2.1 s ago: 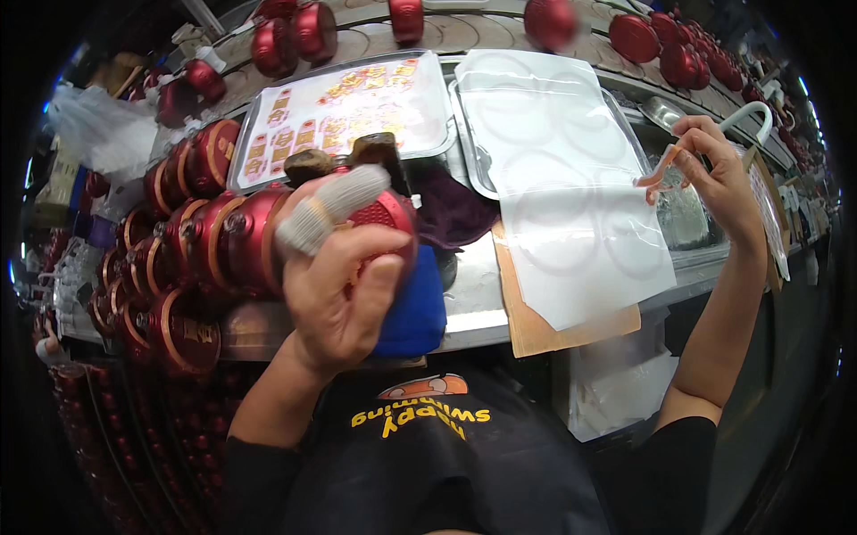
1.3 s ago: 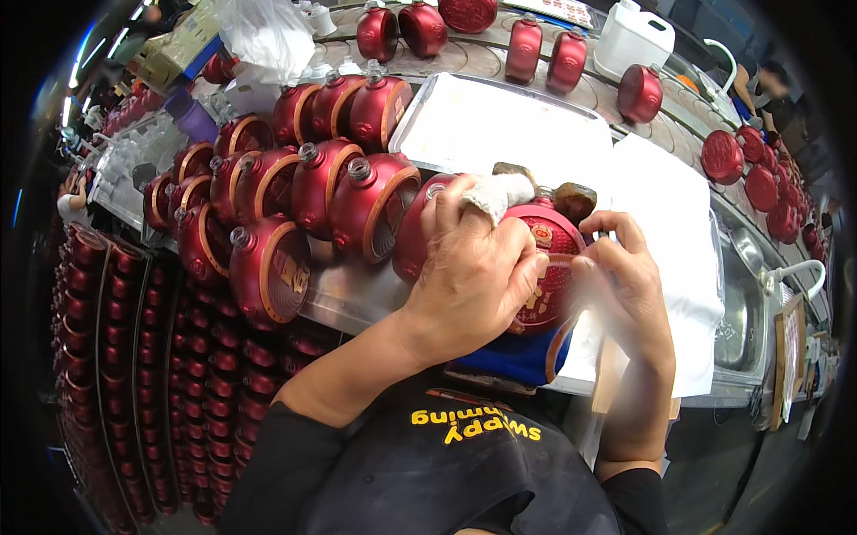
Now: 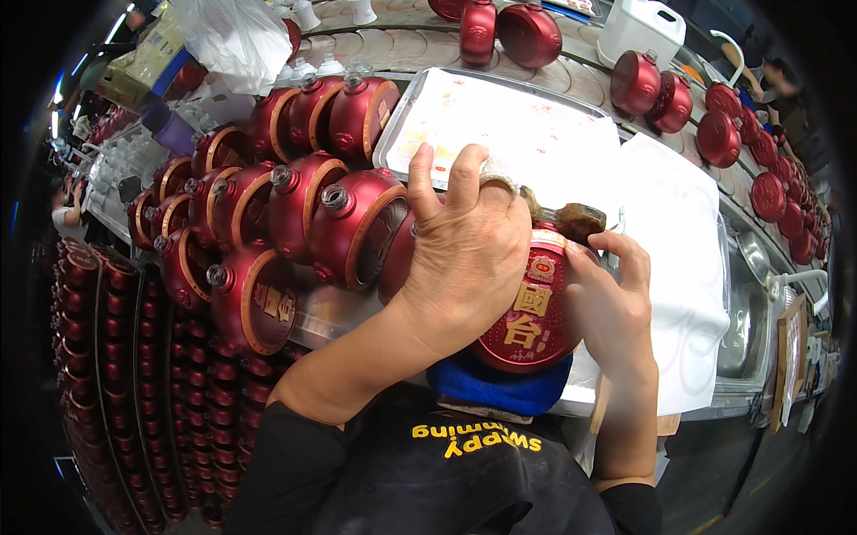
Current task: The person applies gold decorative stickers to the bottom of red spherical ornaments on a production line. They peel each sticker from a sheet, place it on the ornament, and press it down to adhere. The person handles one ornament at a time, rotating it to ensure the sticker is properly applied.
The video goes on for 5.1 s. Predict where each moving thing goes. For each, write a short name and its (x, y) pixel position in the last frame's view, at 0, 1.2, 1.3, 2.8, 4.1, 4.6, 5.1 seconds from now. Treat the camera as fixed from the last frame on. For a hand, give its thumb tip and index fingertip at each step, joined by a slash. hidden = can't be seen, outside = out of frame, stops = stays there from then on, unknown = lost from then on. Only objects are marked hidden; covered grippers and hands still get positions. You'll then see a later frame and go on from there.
gold ring-shaped sticker strip: (546, 238) (545, 241) (543, 242) (549, 244) (567, 251) (583, 264) (588, 274)
left hand: (513, 228)/(496, 220) (514, 229)/(499, 223) (512, 229)/(497, 226) (527, 283)/(536, 232) (542, 284)/(558, 227) (549, 287)/(579, 236) (556, 291)/(583, 242)
right hand: (573, 284)/(574, 250) (571, 275)/(565, 239) (566, 275)/(563, 241) (562, 282)/(566, 241) (588, 274)/(593, 268) (592, 282)/(595, 287) (597, 297)/(594, 305)

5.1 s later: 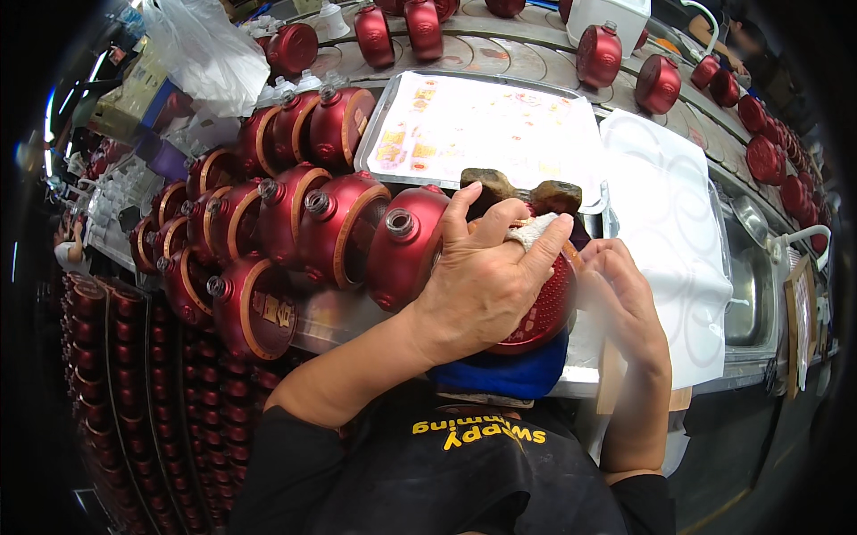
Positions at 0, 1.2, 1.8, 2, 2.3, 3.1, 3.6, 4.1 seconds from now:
gold ring-shaped sticker strip: (570, 250) (494, 225) (487, 226) (498, 223) (498, 225) (478, 238) stops
small green scraper: hidden hidden hidden hidden hidden (544, 224) (543, 232) (530, 246)
left hand: (539, 270)/(560, 218) (467, 261)/(445, 243) (451, 252)/(435, 228) (478, 268)/(476, 219) (484, 288)/(483, 233) (443, 310)/(437, 272) (452, 300)/(433, 295) (455, 316)/(437, 303)
right hand: (584, 273)/(583, 281) (539, 259)/(521, 214) (535, 260)/(510, 218) (534, 260)/(511, 217) (533, 259)/(511, 216) (517, 263)/(495, 224) (517, 265)/(491, 228) (509, 277)/(479, 245)

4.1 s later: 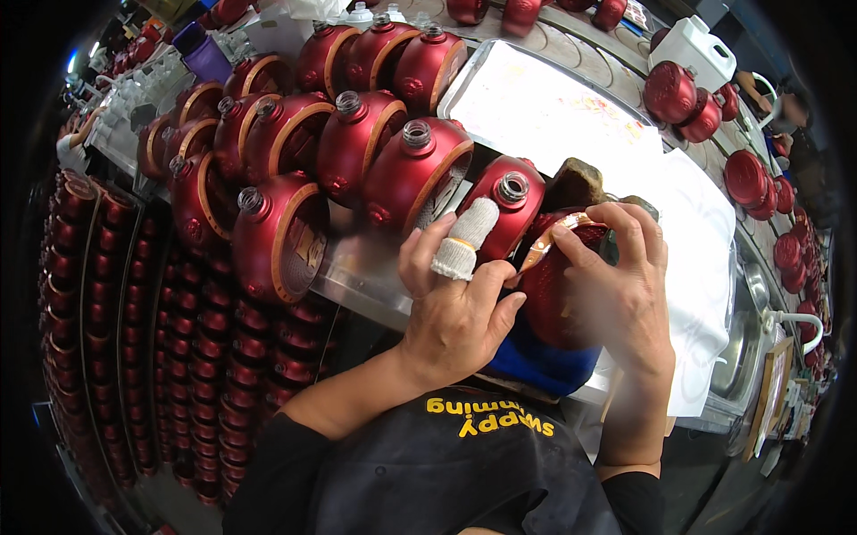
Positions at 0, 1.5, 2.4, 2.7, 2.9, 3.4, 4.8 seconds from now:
gold ring-shaped sticker strip: (562, 223) (560, 224) (582, 218) stops
small green scraper: (607, 250) (605, 249) (633, 248) (634, 249) (633, 250) (635, 252) (640, 262)
left hand: (516, 298)/(503, 280) (525, 269)/(530, 263) (530, 248)/(562, 218) (528, 254)/(552, 223) (518, 262)/(542, 231) (508, 278)/(533, 250) (492, 298)/(528, 274)
right hand: (574, 272)/(562, 234) (573, 274)/(561, 236) (602, 266)/(598, 223) (606, 268)/(600, 226) (606, 269)/(600, 227) (605, 270)/(601, 229) (607, 275)/(612, 230)

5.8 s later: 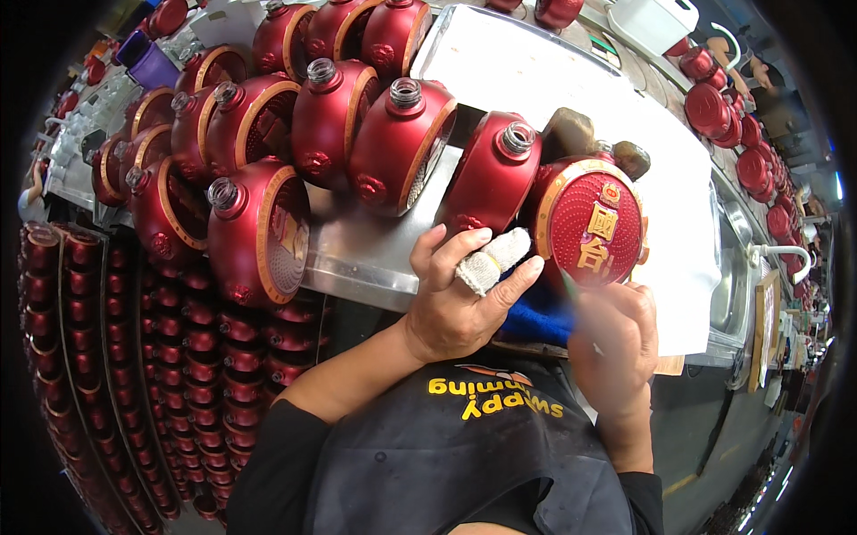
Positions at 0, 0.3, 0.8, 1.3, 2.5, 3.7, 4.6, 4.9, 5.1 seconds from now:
gold ring-shaped sticker strip: (589, 166) (593, 165) (592, 166) (594, 166) (597, 172) (586, 164) (590, 166) (603, 172) (615, 185)
small green scraper: (572, 289) (556, 286) (561, 282) (591, 279) hidden hidden hidden hidden hidden
left hand: (501, 285)/(533, 263) (504, 284)/(535, 266) (511, 287)/(535, 264) (514, 282)/(543, 259) (568, 236)/(562, 171) (502, 270)/(538, 220) (512, 270)/(557, 216) (584, 232)/(599, 148) (601, 221)/(624, 150)
right hand: (584, 318)/(584, 298) (565, 316)/(557, 295) (571, 313)/(563, 292) (594, 311)/(598, 281) (637, 235)/(629, 192) (638, 230)/(624, 187) (636, 232)/(628, 191) (628, 236)/(625, 205) (628, 244)/(622, 220)

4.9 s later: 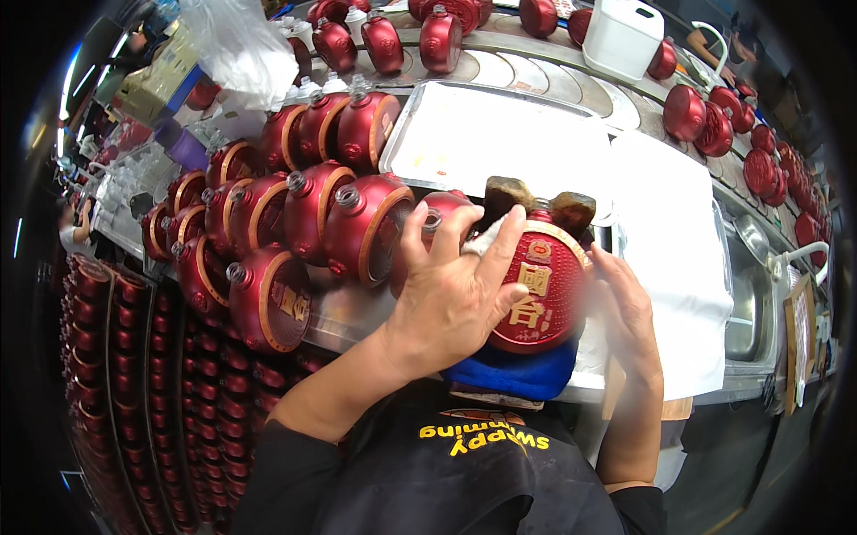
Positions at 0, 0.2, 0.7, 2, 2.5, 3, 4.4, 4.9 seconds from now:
gold ring-shaped sticker strip: (546, 227) (562, 238) (571, 258) (554, 237) (574, 303) (576, 281) (555, 238) (572, 253)
left hand: (520, 289)/(518, 210) (540, 276)/(551, 203) (556, 279)/(585, 223) (561, 332)/(597, 297) (561, 323)/(578, 284) (554, 313)/(574, 271) (553, 357)/(535, 326) (541, 300)/(565, 276)
right hand: (593, 284)/(589, 253) (590, 293)/(587, 269) (570, 321)/(574, 297) (566, 354)/(565, 353) (558, 357)/(559, 352) (560, 339)/(567, 329) (585, 308)/(574, 270) (591, 308)/(592, 268)

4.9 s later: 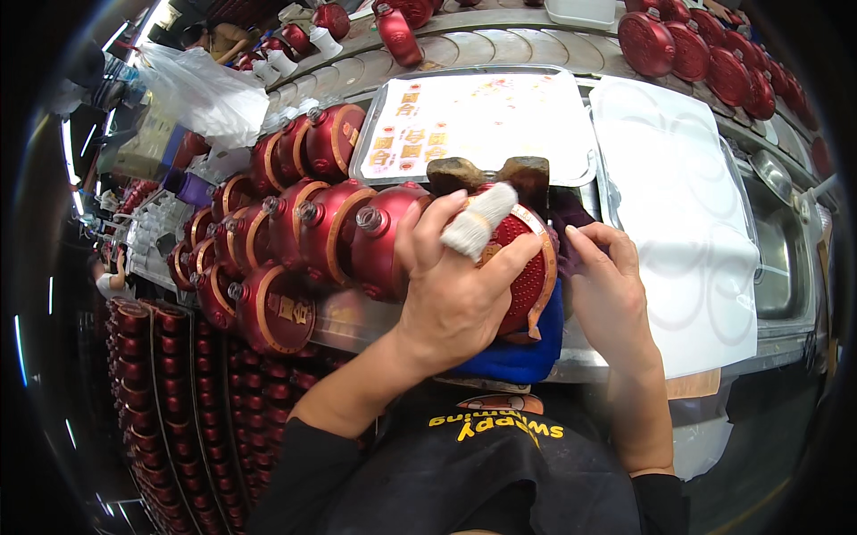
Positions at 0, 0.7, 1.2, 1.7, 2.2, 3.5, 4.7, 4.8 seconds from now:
gold ring-shaped sticker strip: (532, 222) (519, 210) (515, 208) (514, 204) (509, 198) (504, 194) (503, 186) (503, 187)
left hand: (507, 277)/(526, 248) (520, 296)/(525, 268) (510, 326)/(505, 331) (496, 330)/(495, 327) (475, 331)/(469, 329) (462, 343)/(440, 317) (459, 316)/(425, 289) (465, 313)/(428, 281)
right hand: (576, 279)/(565, 235) (573, 291)/(557, 247) (573, 312)/(544, 274) (570, 318)/(540, 280) (554, 343)/(523, 302) (539, 354)/(498, 323) (560, 365)/(516, 322) (560, 365)/(518, 321)

